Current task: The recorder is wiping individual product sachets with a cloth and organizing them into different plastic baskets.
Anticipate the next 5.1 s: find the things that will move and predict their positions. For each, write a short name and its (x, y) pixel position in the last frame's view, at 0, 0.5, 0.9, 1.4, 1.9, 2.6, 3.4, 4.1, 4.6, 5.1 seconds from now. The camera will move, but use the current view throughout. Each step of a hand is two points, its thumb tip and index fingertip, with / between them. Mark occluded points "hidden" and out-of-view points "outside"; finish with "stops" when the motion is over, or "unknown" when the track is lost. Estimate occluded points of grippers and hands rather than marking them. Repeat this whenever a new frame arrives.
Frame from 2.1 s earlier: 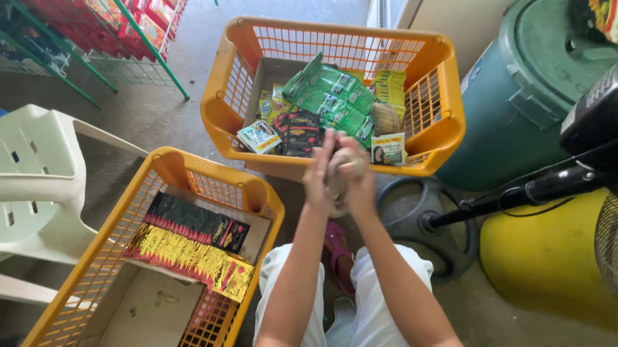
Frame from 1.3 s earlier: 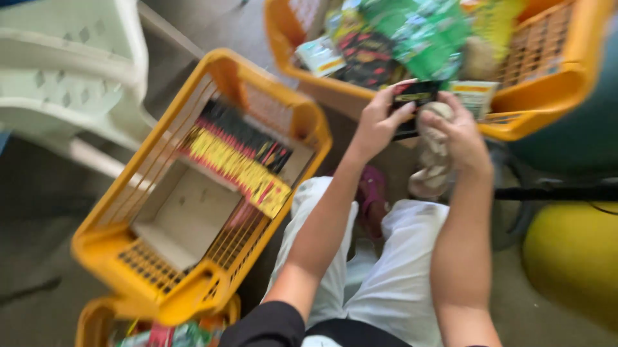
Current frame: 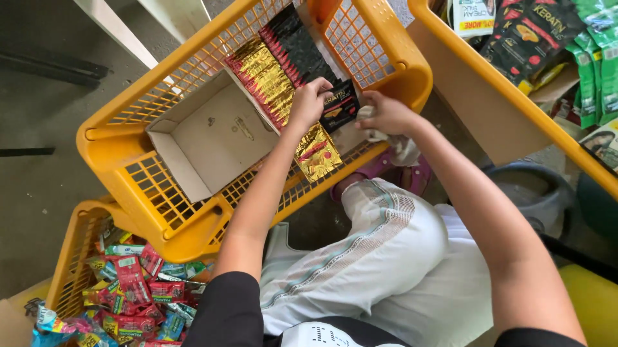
beige wiping cloth: (386, 137) (381, 137) (383, 143) (384, 141) (492, 142) (556, 199) (616, 151) (572, 151) (572, 172) (593, 165)
black Keratin sachet: (339, 105) (340, 108) (341, 115) (342, 113) (345, 117) (352, 124) stops
black Keratin sachet: (534, 37) (534, 37) (534, 37) (534, 37) (534, 37) (502, 47) (545, 74) (617, 119) outside (605, 130)
left hand: (332, 96)/(332, 90) (330, 102)/(333, 92) (331, 103)/(333, 90) (332, 104)/(334, 85) (404, 84)/(420, 74) (488, 57)/(477, 20) outside (532, 102)/(582, 117) (573, 104)/outside (564, 114)/(575, 135)
right hand: (357, 129)/(364, 95) (352, 129)/(358, 99) (347, 131)/(358, 102) (347, 128)/(360, 101) (472, 116)/(487, 89) outside/(606, 163) (610, 157)/outside (544, 138)/(599, 139) (544, 162)/(585, 143) (567, 157)/outside

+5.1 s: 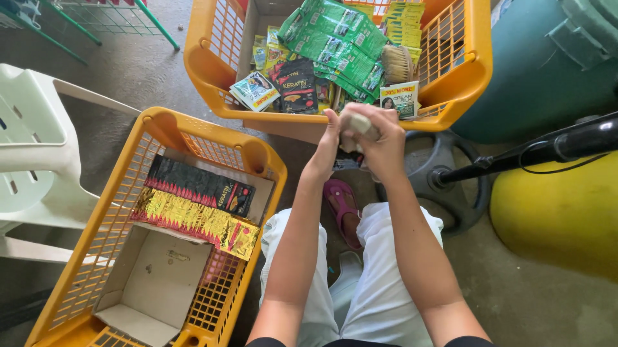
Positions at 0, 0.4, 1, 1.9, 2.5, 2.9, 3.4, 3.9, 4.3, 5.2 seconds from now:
beige wiping cloth: (355, 129) (328, 148) (347, 129) (358, 132) (386, 112) (353, 124) (354, 129) (352, 123) (348, 120) (370, 138)
black Keratin sachet: (338, 109) (331, 111) (322, 103) (330, 105) (349, 117) (337, 110) (339, 133) (340, 128) (341, 126) (343, 121)
left hand: (328, 109)/(354, 112) (293, 93)/(330, 78) (303, 96)/(331, 96) (303, 97)/(341, 77) (311, 106)/(353, 97) (311, 105)/(345, 104) (332, 119)/(346, 118) (330, 100)/(348, 99) (325, 102)/(345, 105) (322, 98)/(354, 90)
right hand: (340, 135)/(351, 108) (316, 156)/(314, 134) (332, 129)/(337, 107) (340, 133)/(351, 106) (374, 103)/(397, 86) (343, 120)/(360, 90) (336, 129)/(351, 102) (334, 130)/(346, 92) (333, 138)/(345, 95) (357, 121)/(374, 106)

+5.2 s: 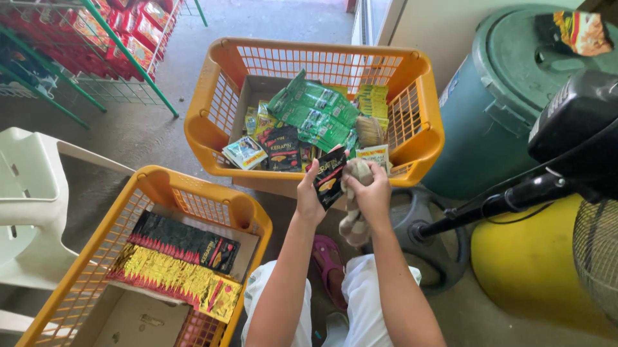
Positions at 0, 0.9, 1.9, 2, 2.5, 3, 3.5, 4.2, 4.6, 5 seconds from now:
beige wiping cloth: (355, 193) (328, 180) (328, 184) (321, 186) (357, 186) (350, 173) (353, 168) (342, 179) (358, 163) (336, 174)
black Keratin sachet: (330, 176) hidden (325, 150) (323, 150) (331, 166) (337, 175) (336, 185) (333, 185) (339, 187) (327, 187)
left hand: (312, 157)/(339, 151) (310, 157)/(329, 141) (313, 158)/(311, 136) (311, 159)/(308, 138) (333, 163)/(314, 139) (335, 164)/(343, 174) (317, 171)/(335, 148) (324, 168)/(340, 158) (322, 174)/(348, 164) (311, 168)/(334, 172)
right hand: (343, 178)/(357, 165) (323, 174)/(341, 150) (314, 192)/(325, 159) (303, 199)/(322, 157) (341, 178)/(359, 152) (344, 172)/(350, 151) (345, 166)/(353, 146) (328, 180)/(330, 163) (353, 158)/(371, 140) (324, 177)/(332, 157)

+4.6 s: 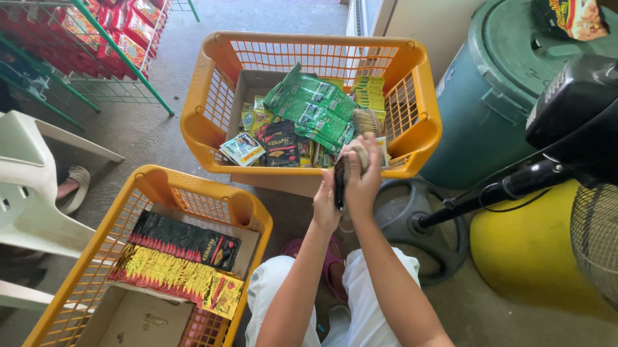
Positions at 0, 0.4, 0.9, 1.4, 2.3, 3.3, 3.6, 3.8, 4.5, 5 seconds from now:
beige wiping cloth: (358, 157) (336, 168) (324, 184) (320, 185) (365, 168) (341, 195) (338, 203) (340, 205) (373, 170) (381, 165)
black Keratin sachet: (340, 181) (327, 182) (322, 155) (309, 158) (341, 183) (323, 163) (335, 164) (342, 158) (350, 182) (360, 180)
left hand: (323, 169)/(349, 158) (311, 163)/(335, 167) (304, 166)/(325, 163) (292, 169)/(309, 151) (329, 175)/(351, 165) (298, 160)/(320, 139) (319, 155)/(339, 156) (321, 159)/(341, 167) (344, 177)/(362, 169) (351, 188)/(364, 164)
right hand: (354, 153)/(372, 134) (325, 172)/(332, 151) (313, 185)/(315, 166) (306, 189)/(309, 171) (347, 163)/(349, 159) (321, 167)/(337, 175) (334, 176)/(342, 180) (334, 172)/(342, 178) (372, 154)/(374, 160) (375, 149)/(379, 161)

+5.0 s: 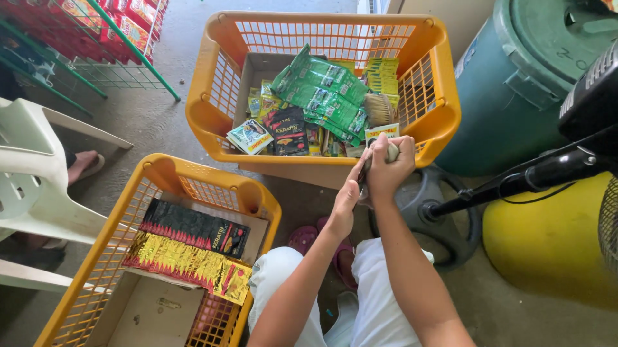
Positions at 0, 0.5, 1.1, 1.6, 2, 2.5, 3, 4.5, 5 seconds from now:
beige wiping cloth: (386, 153) (369, 152) (367, 149) (347, 162) (374, 153) (398, 151) (411, 152) (355, 155) (324, 175)
black Keratin sachet: (365, 170) (353, 170) (326, 157) (348, 152) (365, 148) (377, 180) (390, 166) (343, 165) (326, 144)
left hand: (355, 178)/(368, 152) (343, 173)/(370, 170) (301, 147)/(326, 137) (337, 153)/(367, 141) (371, 174)/(375, 147) (316, 155)/(327, 127) (358, 184)/(386, 209) (331, 150)/(355, 131) (336, 156)/(360, 145)
right hand: (380, 136)/(385, 149) (357, 137)/(365, 146) (354, 132)/(361, 143) (391, 145)/(387, 138) (384, 139)/(376, 130) (420, 141)/(394, 136) (431, 146)/(411, 142) (371, 134)/(372, 121) (309, 173)/(320, 147)

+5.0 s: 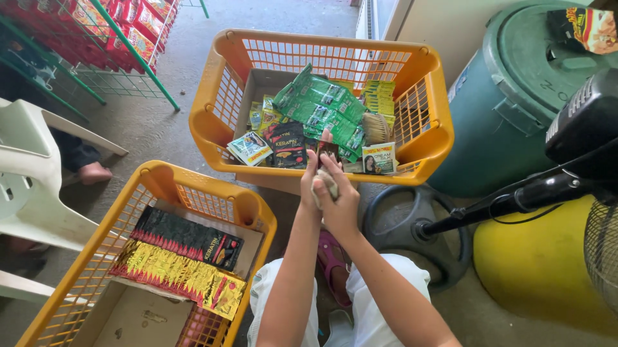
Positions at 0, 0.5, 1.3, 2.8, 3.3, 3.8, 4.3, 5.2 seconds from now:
beige wiping cloth: (325, 185) (340, 184) (316, 189) (364, 192) (378, 168) (367, 174) (325, 209) (371, 170)
black Keratin sachet: (327, 156) (324, 158) (320, 160) hidden (343, 184) (341, 190) (335, 175) (346, 201)
left hand: (337, 168)/(361, 158) (335, 165)/(346, 158) (291, 157)/(310, 166) (308, 159)/(335, 155) (321, 161)/(331, 144) (317, 163)/(360, 151) (318, 158)/(334, 139) (339, 168)/(360, 158)
right hand: (312, 183)/(322, 158) (333, 174)/(336, 156) (294, 188)/(294, 168) (310, 184)/(312, 155) (391, 139)/(379, 139) (357, 159)/(359, 161) (307, 201)/(315, 202) (362, 154)/(365, 160)

